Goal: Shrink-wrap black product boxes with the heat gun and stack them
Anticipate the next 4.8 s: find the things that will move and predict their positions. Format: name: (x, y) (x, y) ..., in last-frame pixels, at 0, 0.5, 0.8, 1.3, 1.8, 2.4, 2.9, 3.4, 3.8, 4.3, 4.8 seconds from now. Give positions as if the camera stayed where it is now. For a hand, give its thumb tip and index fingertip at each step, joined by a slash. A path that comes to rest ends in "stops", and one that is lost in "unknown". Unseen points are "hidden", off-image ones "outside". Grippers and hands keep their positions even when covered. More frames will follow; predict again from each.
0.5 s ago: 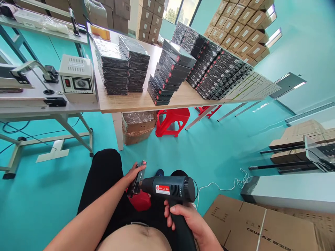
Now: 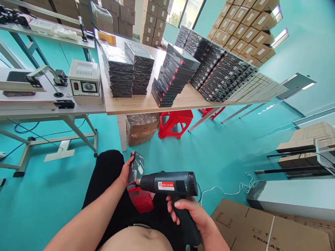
black heat gun: (174, 187) (172, 170) (170, 184) (187, 188) (188, 182) (178, 173) (174, 185) (185, 174) (184, 182) (177, 182) (186, 169)
black product box in plastic film: (137, 169) (140, 173) (137, 165) (142, 170) (144, 176) (143, 176) (143, 174) stops
left hand: (136, 158)/(141, 162) (138, 161)/(145, 165) (133, 157)/(142, 159) (137, 159)/(145, 163) (144, 164)/(150, 171) (144, 165)/(150, 172) (144, 164)/(150, 170) stops
right hand: (175, 200)/(168, 196) (171, 183)/(166, 179) (171, 198)/(165, 194) (185, 197)/(178, 193) (186, 191)/(180, 186) (176, 190)/(170, 185) (173, 202)/(167, 197) (181, 184)/(176, 181) (181, 198)/(175, 193) (175, 200)/(170, 196) (181, 178)/(177, 175)

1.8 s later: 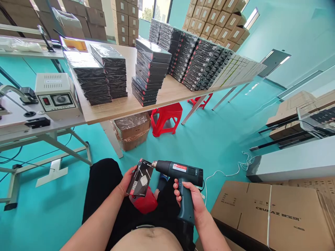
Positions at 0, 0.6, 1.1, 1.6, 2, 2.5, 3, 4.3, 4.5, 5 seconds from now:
black heat gun: (183, 174) (171, 168) (168, 181) (179, 168) (178, 175) (170, 177) (179, 163) (179, 180) (170, 180) (171, 181)
black product box in plastic film: (141, 178) (140, 179) (140, 177) (139, 174) (140, 174) (140, 175) (140, 175) (135, 170) (130, 167) (132, 169)
left hand: (139, 167)/(147, 172) (139, 167)/(147, 172) (139, 166)/(146, 171) (136, 165)/(144, 169) (136, 165)/(144, 168) (137, 166)/(144, 170) (136, 166)/(144, 169) (131, 162)/(136, 166) stops
right hand: (183, 183)/(176, 180) (171, 185)/(165, 182) (168, 197)/(162, 193) (176, 177)/(172, 175) (178, 191)/(172, 188) (170, 195)/(165, 192) (175, 172)/(171, 170) (177, 196)/(170, 191) (172, 196)/(166, 192) (167, 197)/(162, 193)

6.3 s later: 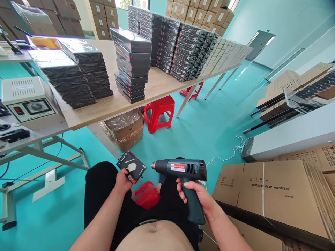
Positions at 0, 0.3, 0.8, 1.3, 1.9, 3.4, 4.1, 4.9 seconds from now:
black heat gun: (184, 172) (181, 177) (176, 180) (175, 171) (177, 163) (179, 182) (180, 166) (160, 181)
black product box in plastic film: (131, 167) (131, 167) (132, 168) (135, 171) (140, 176) (132, 169) (135, 172) (137, 169)
right hand: (185, 184)/(178, 181) (183, 191)/(176, 188) (178, 194)/(170, 190) (175, 183)/(169, 180) (176, 173)/(170, 172) (182, 197)/(174, 195) (181, 173)/(175, 172) (168, 192)/(161, 190)

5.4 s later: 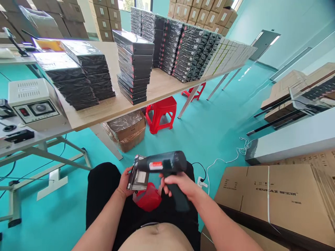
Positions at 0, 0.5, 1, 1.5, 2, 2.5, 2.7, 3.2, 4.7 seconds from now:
black heat gun: (165, 167) (174, 163) (172, 174) (172, 178) (172, 174) (177, 172) (177, 171) (184, 178) (180, 175)
black product box in plastic film: (138, 176) (138, 174) (139, 173) (133, 171) (132, 169) (135, 169) (135, 170) (133, 170) (135, 168)
left hand: (135, 169)/(141, 170) (133, 168)/(140, 169) (133, 168)/(140, 168) (130, 164)/(135, 165) (128, 165)/(132, 168) (128, 165)/(132, 169) (128, 166)/(132, 169) (130, 174)/(130, 169) (132, 173)/(135, 166)
right hand: (167, 182)/(162, 180) (174, 175)/(169, 174) (176, 188)/(170, 186) (174, 190)/(168, 188) (173, 188)/(167, 186) (178, 186)/(173, 184) (178, 183)/(172, 181) (186, 191)/(179, 188) (181, 186)/(174, 183)

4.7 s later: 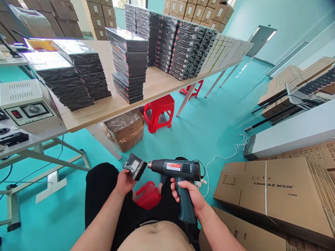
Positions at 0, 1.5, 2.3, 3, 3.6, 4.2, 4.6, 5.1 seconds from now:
black heat gun: (179, 172) (181, 169) (186, 173) (184, 168) (177, 191) (190, 172) (188, 172) (176, 175)
black product box in plastic film: (135, 167) (142, 179) (143, 172) (142, 174) (131, 177) (146, 170) (147, 172) (141, 172)
left hand: (131, 172)/(134, 165) (137, 177)/(136, 175) (141, 177)/(141, 169) (137, 179)/(138, 170) (131, 168)/(139, 165) (145, 176)/(144, 171) (142, 176)/(144, 171) (142, 177)/(145, 170)
right hand: (179, 183)/(172, 180) (182, 181)/(176, 178) (188, 187)/(182, 184) (185, 180)/(179, 177) (187, 209)/(178, 205) (192, 183)/(185, 181) (190, 183)/(183, 181) (179, 188)/(173, 185)

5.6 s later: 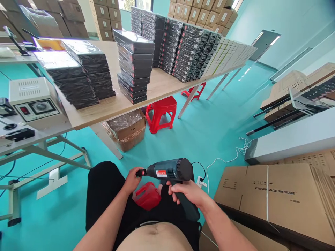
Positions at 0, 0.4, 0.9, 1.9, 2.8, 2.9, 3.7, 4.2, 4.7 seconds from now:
black heat gun: (172, 174) (174, 173) (173, 173) (179, 168) (175, 186) (173, 190) (160, 164) (184, 170) (176, 160)
black product box in plastic film: (141, 172) (139, 172) (139, 169) (142, 170) (134, 173) (134, 173) (134, 176) (132, 172) (126, 180)
left hand: (140, 176)/(143, 170) (139, 176)/(142, 169) (137, 174)/(140, 167) (137, 175)/(140, 168) (128, 171)/(130, 168) (128, 170)/(129, 167) (130, 165)/(139, 166) (127, 169)/(132, 163) (133, 166)/(143, 167)
right hand: (169, 191)/(164, 187) (173, 186)/(169, 184) (177, 186)/(171, 183) (179, 180)/(175, 178) (177, 206)/(170, 201) (176, 207)/(169, 202) (166, 178)/(161, 176) (189, 183)/(181, 181) (177, 171)/(171, 170)

